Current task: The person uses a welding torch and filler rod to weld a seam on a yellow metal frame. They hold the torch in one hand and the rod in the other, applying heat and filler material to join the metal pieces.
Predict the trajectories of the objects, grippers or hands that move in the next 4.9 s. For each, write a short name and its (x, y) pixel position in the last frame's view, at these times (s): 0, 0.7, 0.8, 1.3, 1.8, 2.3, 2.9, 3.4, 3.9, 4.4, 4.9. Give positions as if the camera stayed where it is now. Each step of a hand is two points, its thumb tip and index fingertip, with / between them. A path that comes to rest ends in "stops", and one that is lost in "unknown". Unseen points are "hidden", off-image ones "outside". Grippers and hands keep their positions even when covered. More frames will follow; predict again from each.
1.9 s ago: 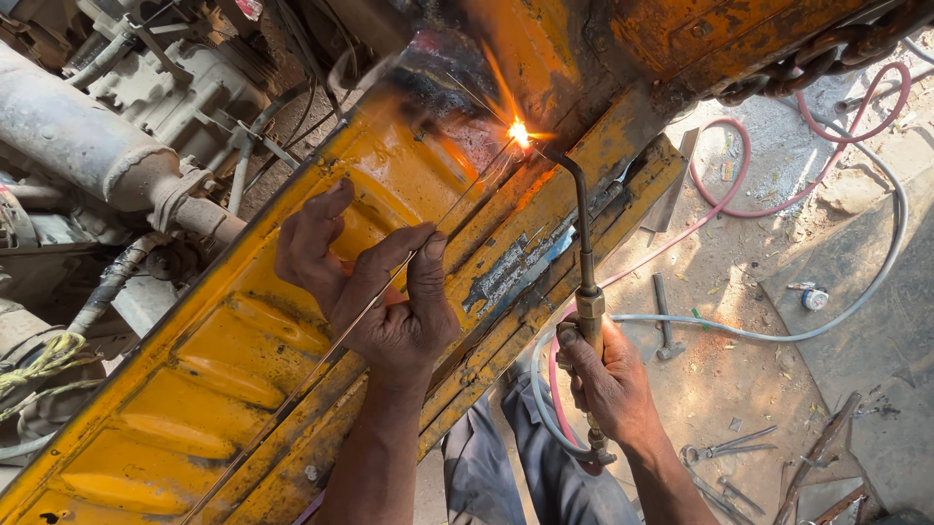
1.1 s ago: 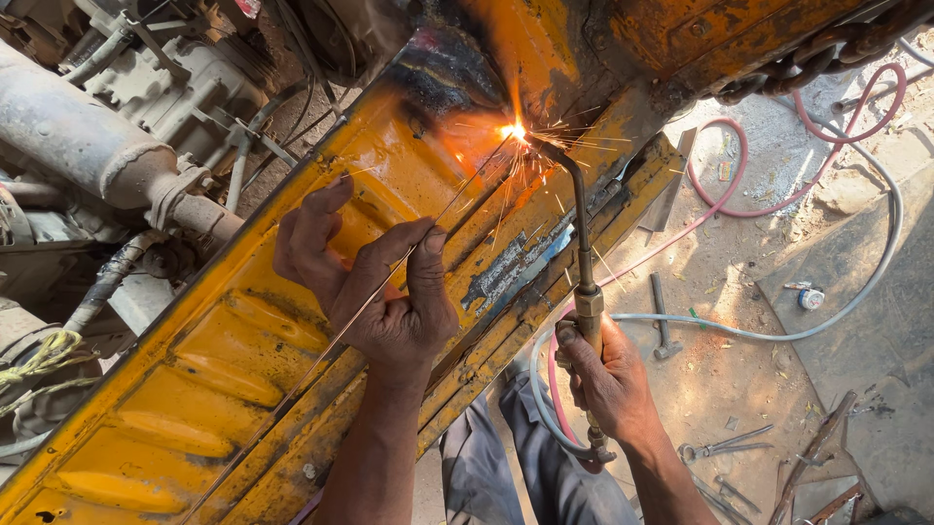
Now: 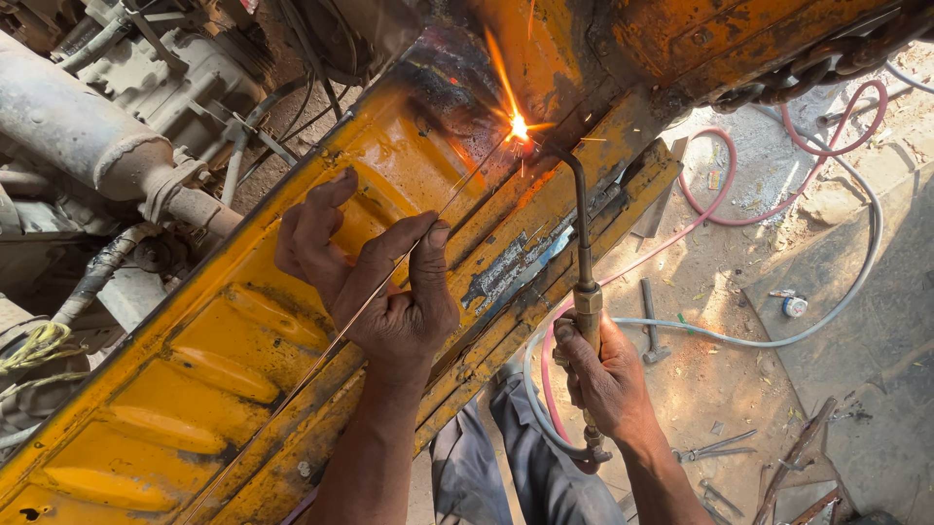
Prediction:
brass gas welding torch: (587, 300) (587, 298) (589, 298) (587, 295) (611, 297) (588, 298) (587, 292) stops
thin copper filler rod: (349, 324) (345, 332) (345, 332) (346, 330) (342, 334) (296, 327) (280, 336) (280, 339) (279, 340) (285, 337) (287, 337)
left hand: (444, 227)/(433, 222) (441, 226)/(431, 222) (441, 226)/(431, 222) (440, 221)/(433, 220) (438, 219)/(432, 215) (389, 241)/(347, 253) (374, 248)/(329, 275) (376, 247)/(333, 273) stops

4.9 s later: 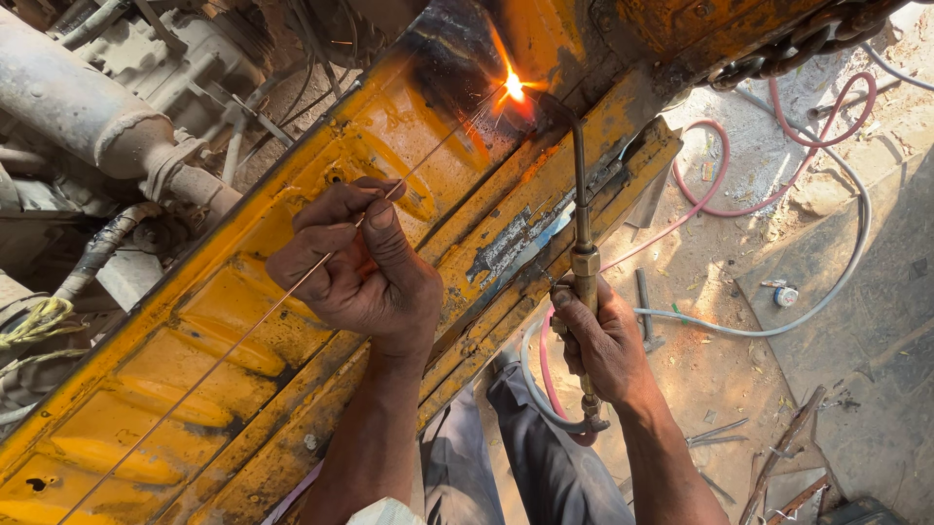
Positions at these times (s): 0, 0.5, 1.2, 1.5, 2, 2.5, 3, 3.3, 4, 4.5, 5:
thin copper filler rod: (289, 292) (287, 290) (285, 287) (286, 285) (289, 280) (289, 279) (288, 277) (291, 277) (292, 277) (294, 276) (301, 272)
left hand: (378, 206)/(340, 230) (377, 205)/(339, 228) (373, 202)/(336, 225) (375, 201)/(338, 224) (376, 200)/(339, 222) (378, 194)/(341, 216) (376, 196)/(341, 216) (380, 195)/(342, 213) (381, 194)/(343, 212) (383, 193)/(345, 211) (387, 190)/(350, 207)

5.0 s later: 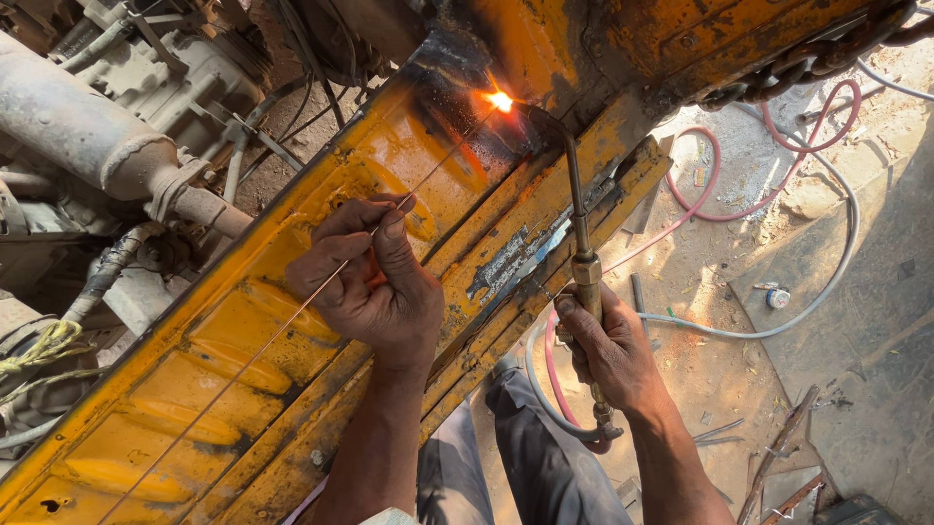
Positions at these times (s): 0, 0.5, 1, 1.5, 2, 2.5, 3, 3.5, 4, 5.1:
brass gas welding torch: (587, 273) (592, 271) (687, 326) (785, 401) (674, 439) (665, 354) (682, 292) (670, 260) (656, 262) (651, 244)
thin copper filler rod: (308, 302) (304, 308) (487, 508) outside outside outside (448, 433) outside outside outside
left hand: (391, 217)/(355, 236) (389, 214)/(354, 236) (412, 269)/(389, 278) outside/(823, 503) outside (815, 447)/(714, 408) (611, 359)/(588, 343) (356, 516)/(327, 510) (373, 496)/(360, 510) (379, 517)/outside
right hand: (568, 305)/(561, 306) (571, 303)/(564, 307) (662, 364)/(648, 351) (782, 485)/(765, 448) (713, 509)/(726, 452) (658, 420)/(686, 401) (670, 386)/(663, 341) (659, 330)/(682, 336) (666, 353)/(666, 329) (661, 319)/(671, 307)

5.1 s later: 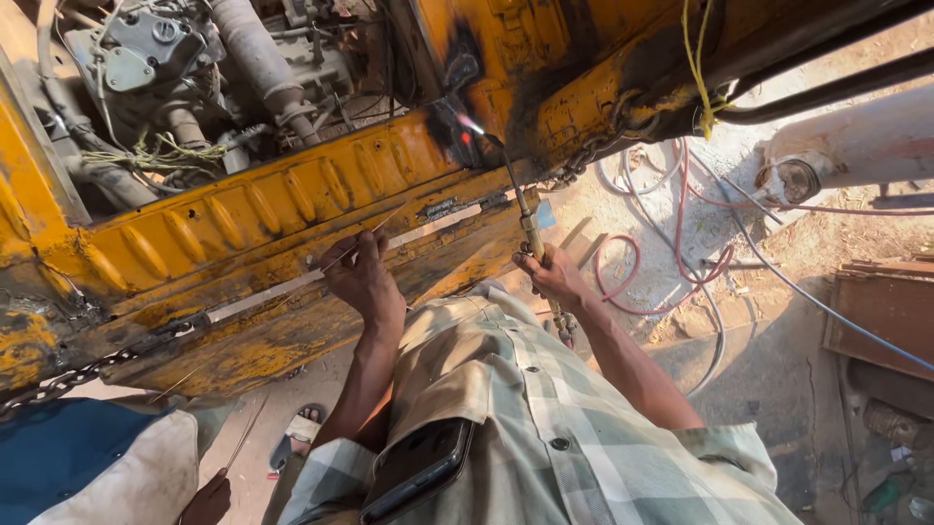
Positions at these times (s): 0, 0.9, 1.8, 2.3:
left hand: (367, 235)/(360, 238) (370, 227)/(357, 227) (380, 217)/(369, 219) (383, 223)/(375, 224)

